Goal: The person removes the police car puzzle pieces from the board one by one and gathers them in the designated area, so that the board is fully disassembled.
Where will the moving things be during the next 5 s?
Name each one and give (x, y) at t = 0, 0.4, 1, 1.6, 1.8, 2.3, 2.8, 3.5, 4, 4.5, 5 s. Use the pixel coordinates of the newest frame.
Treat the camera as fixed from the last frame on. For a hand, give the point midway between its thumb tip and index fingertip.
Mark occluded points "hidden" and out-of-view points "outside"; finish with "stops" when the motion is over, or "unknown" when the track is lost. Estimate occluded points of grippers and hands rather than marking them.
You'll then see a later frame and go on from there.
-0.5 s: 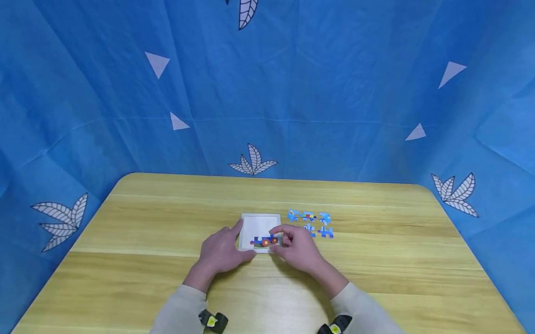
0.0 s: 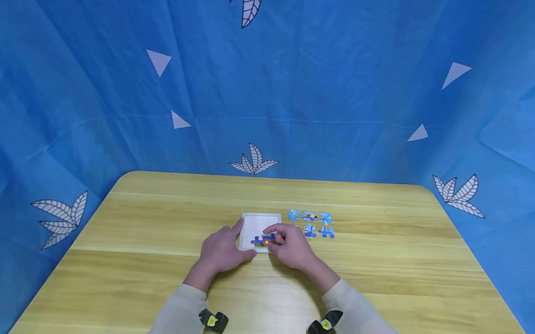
blue edge puzzle piece with orange light: (261, 242) (261, 242) (260, 242) (260, 242) (261, 242) (259, 244) (259, 244) (262, 243) (277, 241) (298, 243) (312, 245)
right hand: (267, 239) (267, 240) (268, 240) (269, 240) (268, 240) (268, 241) (264, 246) (266, 244) (280, 242) (302, 243) (315, 246)

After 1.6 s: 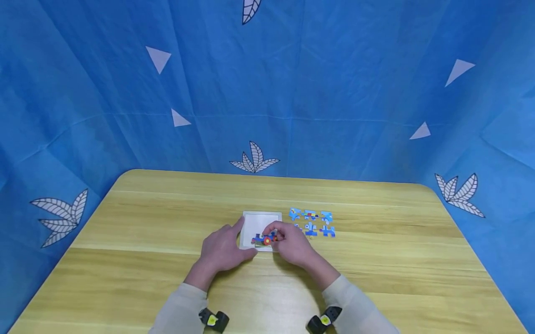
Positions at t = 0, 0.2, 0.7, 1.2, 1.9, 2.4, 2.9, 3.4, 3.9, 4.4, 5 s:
blue edge puzzle piece with orange light: (261, 240) (261, 241) (260, 243) (260, 243) (263, 241) (277, 240) (298, 241) (313, 244) (314, 248) stops
right hand: (269, 239) (269, 238) (269, 240) (265, 245) (267, 243) (281, 241) (302, 242) (316, 245) (318, 249) (313, 248) (300, 249)

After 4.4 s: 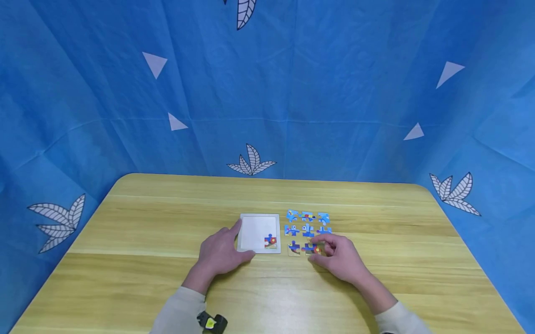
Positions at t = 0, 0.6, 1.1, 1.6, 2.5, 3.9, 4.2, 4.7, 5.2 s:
right hand: (310, 249) (298, 251) (297, 249) (313, 250) (286, 246) (272, 240) (272, 240) (272, 240) (281, 240)

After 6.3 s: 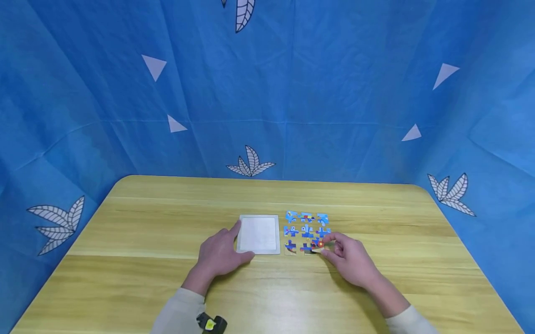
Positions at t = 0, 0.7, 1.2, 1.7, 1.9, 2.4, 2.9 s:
right hand: (322, 247) (331, 250) (332, 249) (310, 227) (302, 221) (294, 216) (292, 216)

